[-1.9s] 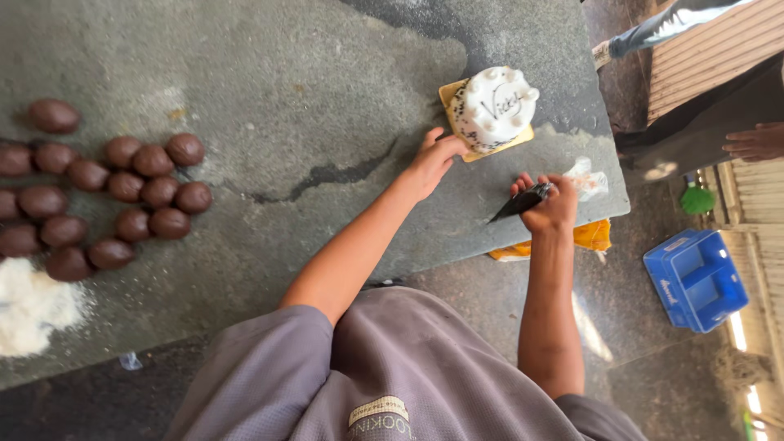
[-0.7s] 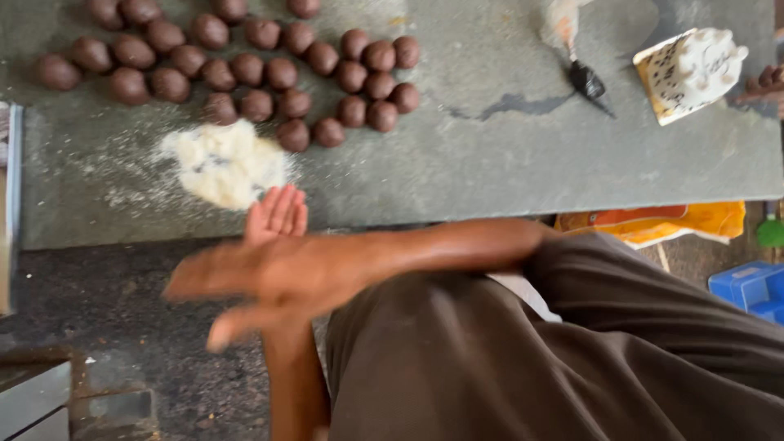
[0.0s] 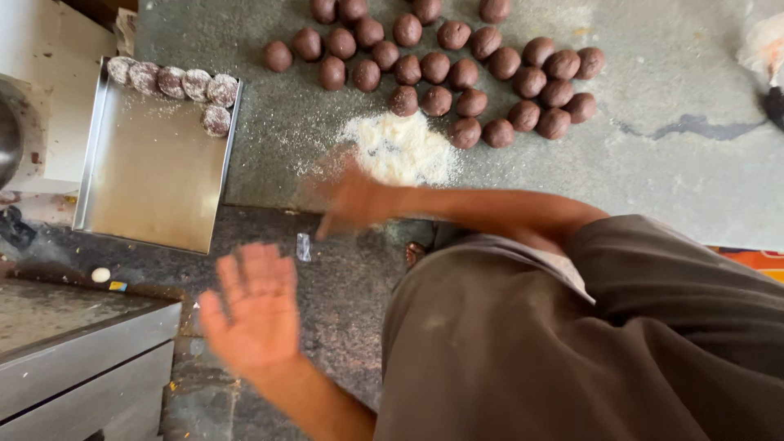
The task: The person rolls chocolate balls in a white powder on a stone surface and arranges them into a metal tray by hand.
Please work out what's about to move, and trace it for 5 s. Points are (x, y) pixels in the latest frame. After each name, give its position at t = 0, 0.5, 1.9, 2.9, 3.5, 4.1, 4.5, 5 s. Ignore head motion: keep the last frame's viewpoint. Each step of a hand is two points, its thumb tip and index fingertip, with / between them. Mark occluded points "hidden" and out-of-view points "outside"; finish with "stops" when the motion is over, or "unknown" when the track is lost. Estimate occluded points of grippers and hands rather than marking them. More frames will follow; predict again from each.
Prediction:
chocolate ball: (332, 72) (332, 72) hidden (339, 135) (319, 128) (297, 120) (299, 113) (299, 113)
chocolate ball: (366, 75) (366, 75) (353, 70) (370, 147) (369, 129) (334, 109) (306, 91) (312, 72)
chocolate ball: (404, 100) (373, 104) (479, 146) (511, 148) (485, 133) (389, 149) (403, 148) (402, 135)
chocolate ball: (437, 100) hidden (491, 108) (529, 109) (471, 87) (441, 121) (423, 141) (401, 108)
left hand: (206, 299)/(227, 264) (237, 125)/(231, 114) (354, 79)/(344, 43) (388, 157)/(373, 127) (379, 146)/(373, 113) (337, 127)/(341, 87) (374, 134)/(369, 89) (376, 166)/(391, 114)
right hand: (308, 238)/(284, 207) (343, 62)/(348, 50) (489, 91)/(492, 71) (527, 90)/(531, 71) (442, 75)/(450, 44) (347, 139)/(351, 107) (389, 137)/(398, 98) (385, 121)/(380, 77)

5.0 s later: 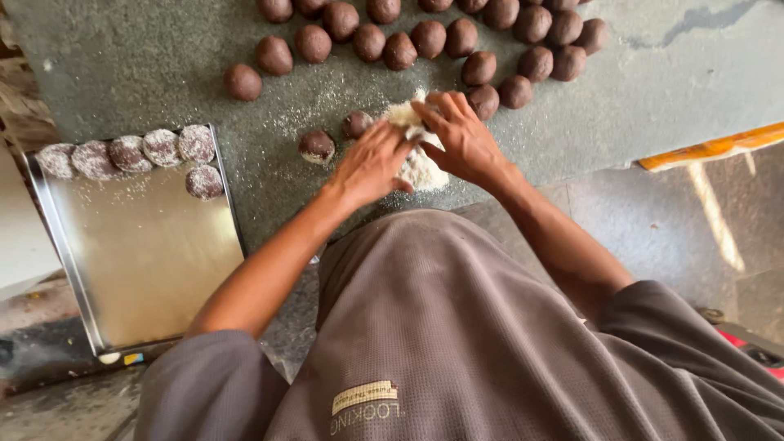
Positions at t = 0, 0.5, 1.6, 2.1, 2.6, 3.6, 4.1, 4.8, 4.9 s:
chocolate ball: (358, 125) (358, 125) (348, 81) (349, 88) (349, 88) (349, 88) (349, 88) (405, 94) (408, 99)
chocolate ball: (399, 132) (403, 118) (383, 126) (403, 166) (316, 176) (128, 197) (116, 185) stops
chocolate ball: (425, 123) (435, 111) hidden (434, 149) (420, 142) (153, 183) stops
left hand: (413, 191)/(423, 136) (403, 152)/(405, 105) (395, 136)/(376, 89) (416, 187)/(412, 148) (401, 178)/(388, 145) (112, 207)/(116, 202) (112, 205)/(103, 216) (364, 164)/(342, 126) (371, 135)/(352, 95)
right hand: (423, 148)/(415, 104) (428, 144)/(427, 102) (415, 92)/(415, 56) (429, 164)/(420, 132) (422, 168)/(401, 146) (173, 210)/(138, 179) (293, 169)/(271, 147) (386, 130)/(387, 94) (393, 109)/(399, 79)

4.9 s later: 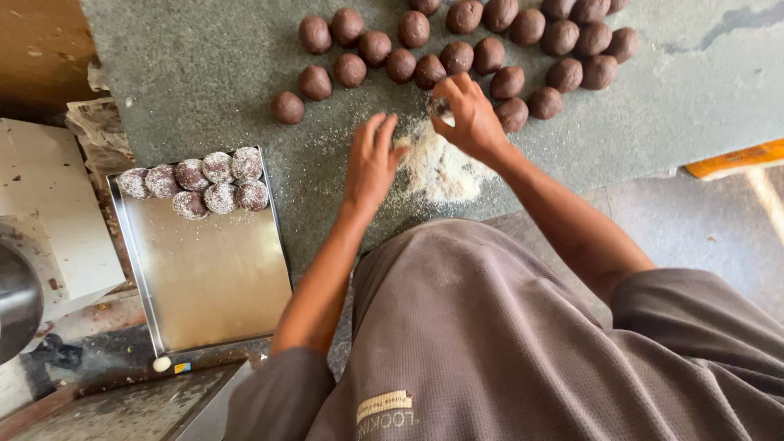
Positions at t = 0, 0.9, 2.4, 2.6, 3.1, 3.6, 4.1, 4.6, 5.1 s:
chocolate ball: hidden (421, 188) (397, 152) (384, 152) (311, 185) (235, 220) (153, 257) (141, 253) (128, 250)
chocolate ball: (442, 108) (458, 159) (458, 128) (447, 118) (428, 135) (431, 134) (290, 195) (171, 237) (182, 217)
left hand: (410, 145)/(391, 110) (439, 200)/(432, 156) (417, 163)/(400, 134) (406, 171)/(385, 137) (390, 183)/(376, 159) (400, 192)/(380, 162) (159, 231)/(143, 236) (129, 283)/(128, 272) (140, 226)/(127, 224)
right hand: (431, 119)/(434, 91) (457, 175)/(441, 144) (454, 140)/(445, 111) (438, 151)/(432, 121) (426, 161)/(413, 132) (425, 157)/(407, 137) (270, 235)/(245, 213) (155, 261)/(122, 258) (279, 208)/(267, 166)

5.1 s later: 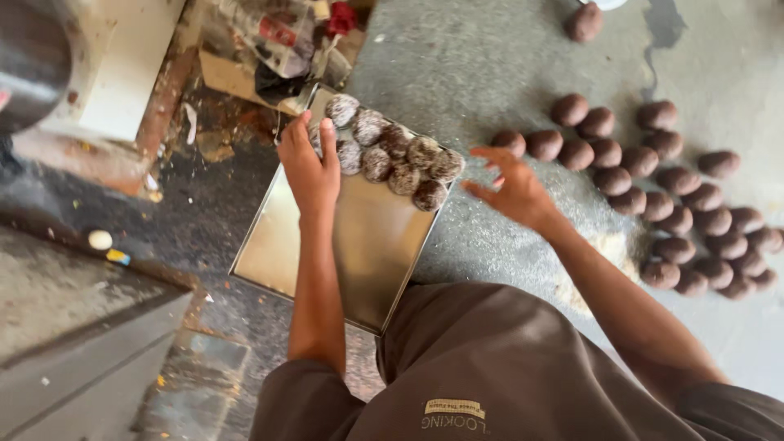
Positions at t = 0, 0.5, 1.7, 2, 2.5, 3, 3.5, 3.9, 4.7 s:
chocolate ball: (316, 137) hidden (338, 107) (345, 115) (361, 129) (361, 129) (361, 129) (361, 129) (342, 135)
chocolate ball: (508, 145) (508, 145) (508, 145) (508, 145) (516, 147) (523, 149) (530, 152) (537, 151) (504, 163)
chocolate ball: (544, 145) (544, 145) (544, 145) (544, 145) (544, 145) (556, 122) (571, 140) (572, 146) (531, 158)
left hand: (329, 122)/(307, 110) (366, 105)/(328, 80) (347, 71)/(315, 60) (357, 73)/(309, 58) (548, 137)/(551, 93) (535, 147)/(525, 98) (545, 173)/(531, 130) (548, 172)/(534, 131) (392, 113)/(373, 92)
right hand: (463, 191)/(472, 150) (424, 188)/(439, 119) (668, 206)/(699, 197) (659, 223)/(678, 212) (647, 186)/(659, 166) (548, 147)/(556, 112) (559, 169)/(559, 122) (554, 186)/(553, 133) (414, 168)/(416, 118)

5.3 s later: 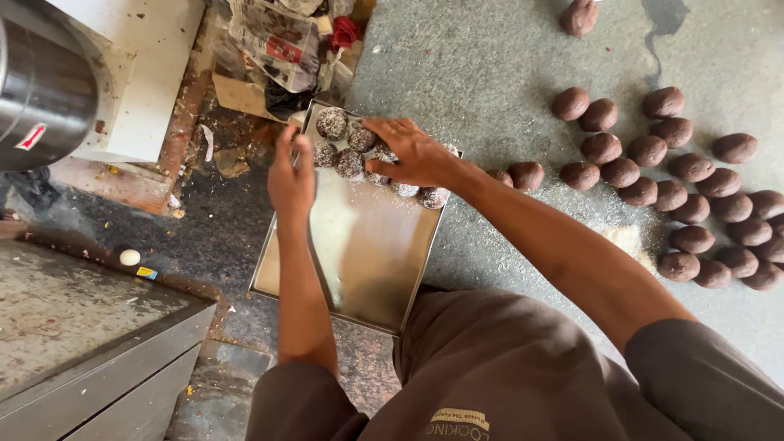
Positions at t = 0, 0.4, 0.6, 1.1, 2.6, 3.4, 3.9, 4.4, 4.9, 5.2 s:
chocolate ball: (322, 154) (312, 161) (314, 154) (317, 149) (332, 161) (350, 142) (361, 146) stops
chocolate ball: (349, 163) (349, 163) (349, 163) (349, 163) (349, 163) (349, 163) (382, 159) (388, 159) stops
chocolate ball: (377, 170) (377, 170) (377, 170) (377, 170) (377, 170) (377, 170) (406, 166) (412, 164) stops
chocolate ball: (499, 180) (499, 180) (499, 180) (499, 180) (499, 180) (499, 180) (499, 180) (523, 165) (534, 168) (547, 176)
chocolate ball: (526, 175) (526, 175) (526, 175) (526, 175) (526, 175) (526, 175) (526, 175) (544, 159) (561, 153) (561, 153)
chocolate ball: (679, 266) (679, 266) (679, 266) (679, 266) (679, 266) (679, 266) (679, 266) (679, 266) (685, 258) (689, 253)
left hand: (305, 138)/(290, 124) (327, 150)/(309, 129) (331, 149)/(310, 128) (332, 149)/(311, 127) (346, 163)/(324, 138) (366, 164)/(346, 141) (403, 185)/(410, 166) (524, 196)/(520, 163) (562, 192)/(568, 154) (589, 197)/(572, 167)
right hand: (367, 168)/(365, 120) (393, 168)/(388, 116) (398, 165)/(391, 114) (437, 159)/(428, 106) (451, 190)/(451, 135) (444, 212)/(441, 174) (452, 206)/(445, 171) (535, 192)/(543, 144) (692, 199)/(707, 180) (692, 244)/(756, 231)

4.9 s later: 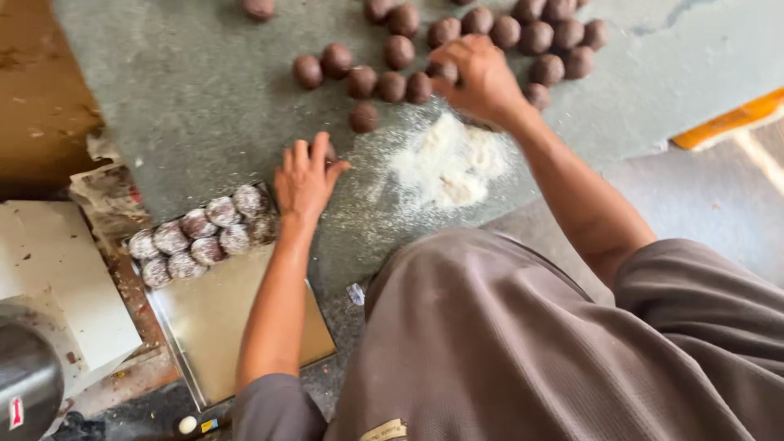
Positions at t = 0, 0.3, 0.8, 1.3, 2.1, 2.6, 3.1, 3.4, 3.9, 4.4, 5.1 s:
chocolate ball: (323, 154) (340, 152) (345, 201) (304, 212) (281, 214) (288, 212) (284, 210) (288, 212) (282, 211) (373, 184) (428, 154)
chocolate ball: hidden hidden (357, 230) (321, 234) (301, 237) (303, 234) (303, 232) (306, 233) (300, 234) hidden hidden
chocolate ball: (500, 114) (493, 116) (490, 127) (482, 135) (452, 181) (399, 181) (398, 194) (429, 179) (402, 152) (424, 178) (511, 141)
left hand: (347, 161)/(321, 131) (359, 153)/(333, 138) (326, 195)/(342, 194) (306, 198)/(306, 198) (280, 204)/(286, 205) (281, 200)/(291, 212) (284, 198)/(286, 201) (287, 198)/(284, 198) (281, 199)/(279, 200) (395, 187)/(366, 171) (440, 162)/(423, 132)
right hand: (438, 84)/(436, 58) (480, 113)/(513, 61) (495, 162)/(509, 111) (481, 159)/(475, 121) (445, 201)/(430, 196) (377, 177)/(357, 154) (384, 203)/(365, 183) (436, 182)/(415, 168) (398, 166)/(380, 139) (436, 193)/(410, 181) (510, 149)/(521, 115)

